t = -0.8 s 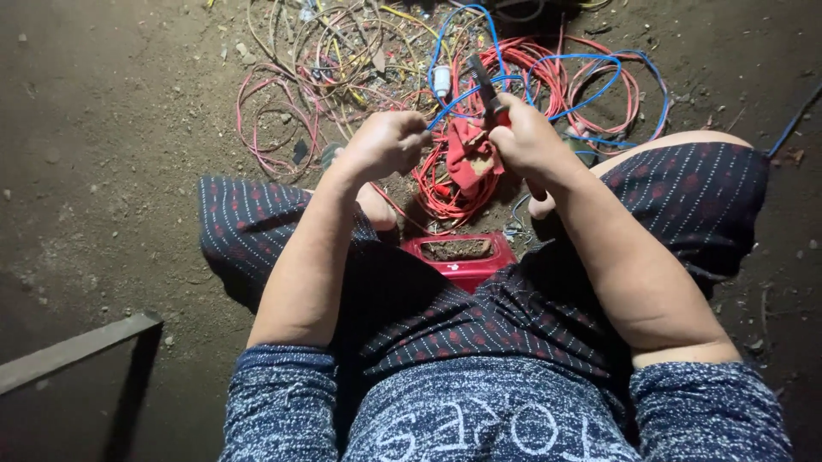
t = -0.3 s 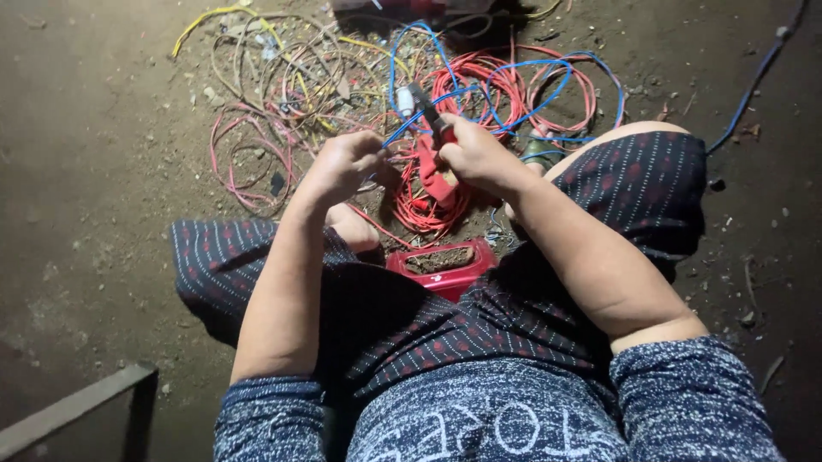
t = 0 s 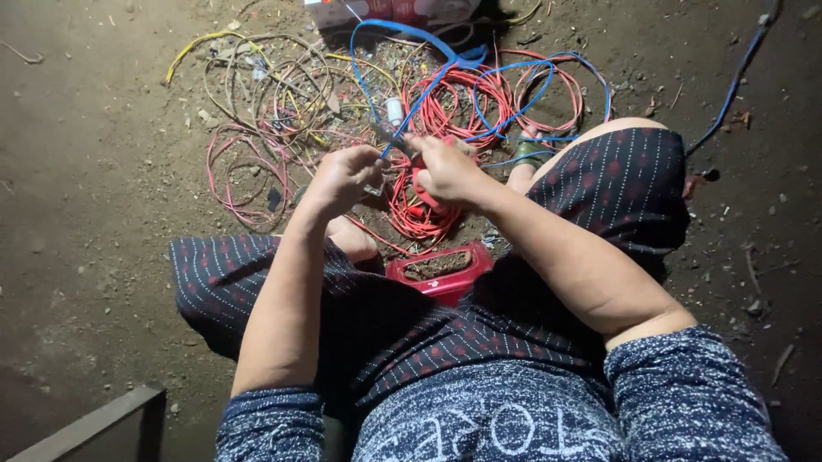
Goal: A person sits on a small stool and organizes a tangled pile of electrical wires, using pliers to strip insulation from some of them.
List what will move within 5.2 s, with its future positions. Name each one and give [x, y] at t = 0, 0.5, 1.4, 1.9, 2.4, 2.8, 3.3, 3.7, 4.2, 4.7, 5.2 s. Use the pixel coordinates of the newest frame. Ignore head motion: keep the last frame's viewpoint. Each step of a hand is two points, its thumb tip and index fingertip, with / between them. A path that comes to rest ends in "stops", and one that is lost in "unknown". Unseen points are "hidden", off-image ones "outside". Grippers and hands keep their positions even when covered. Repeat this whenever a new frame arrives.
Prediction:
blue wire: [403, 126] [401, 122] [397, 135] [393, 133] [391, 130] [395, 130] [390, 133] [389, 131] [388, 128] [377, 135] [389, 129]
left hand: [381, 170]/[390, 167] [388, 175]/[395, 169] [363, 173]/[375, 168] [370, 169]/[380, 159] [364, 166]/[376, 158] [357, 159]/[360, 152] [365, 169]/[373, 165] [375, 152]/[383, 156] [368, 158]/[375, 166] [355, 155]/[369, 159] [380, 159]/[386, 160]
right hand: [424, 177]/[409, 141] [428, 175]/[409, 132] [424, 180]/[412, 142] [425, 171]/[410, 133] [419, 172]/[412, 147] [430, 163]/[423, 115] [420, 166]/[407, 126] [409, 184]/[391, 144] [422, 163]/[408, 109] [416, 169]/[390, 126] [418, 183]/[405, 131]

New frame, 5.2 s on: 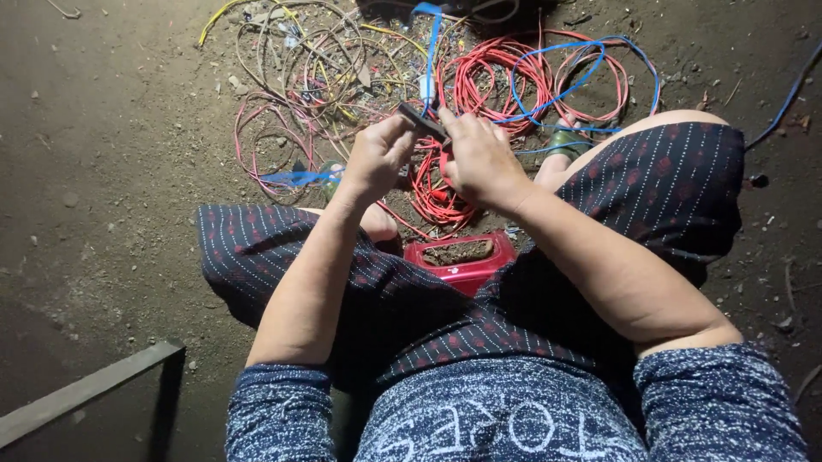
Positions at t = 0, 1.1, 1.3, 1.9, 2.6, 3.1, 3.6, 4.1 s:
red-handled pliers with dark jaws: [435, 132] [449, 107] [449, 111] [447, 112] [434, 123] [440, 120] [452, 112] [448, 120]
left hand: [415, 137]/[421, 138] [413, 142]/[425, 144] [408, 132]/[422, 140] [408, 135]/[413, 139] [415, 129]/[421, 121] [407, 132]/[417, 132] [409, 137]/[418, 135] [402, 134]/[410, 132]
right hand: [451, 165]/[442, 109] [453, 132]/[447, 85] [468, 139]/[459, 80] [455, 143]/[448, 89] [447, 145]/[440, 95] [452, 149]/[444, 92] [453, 142]/[446, 92] [442, 151]/[429, 107]

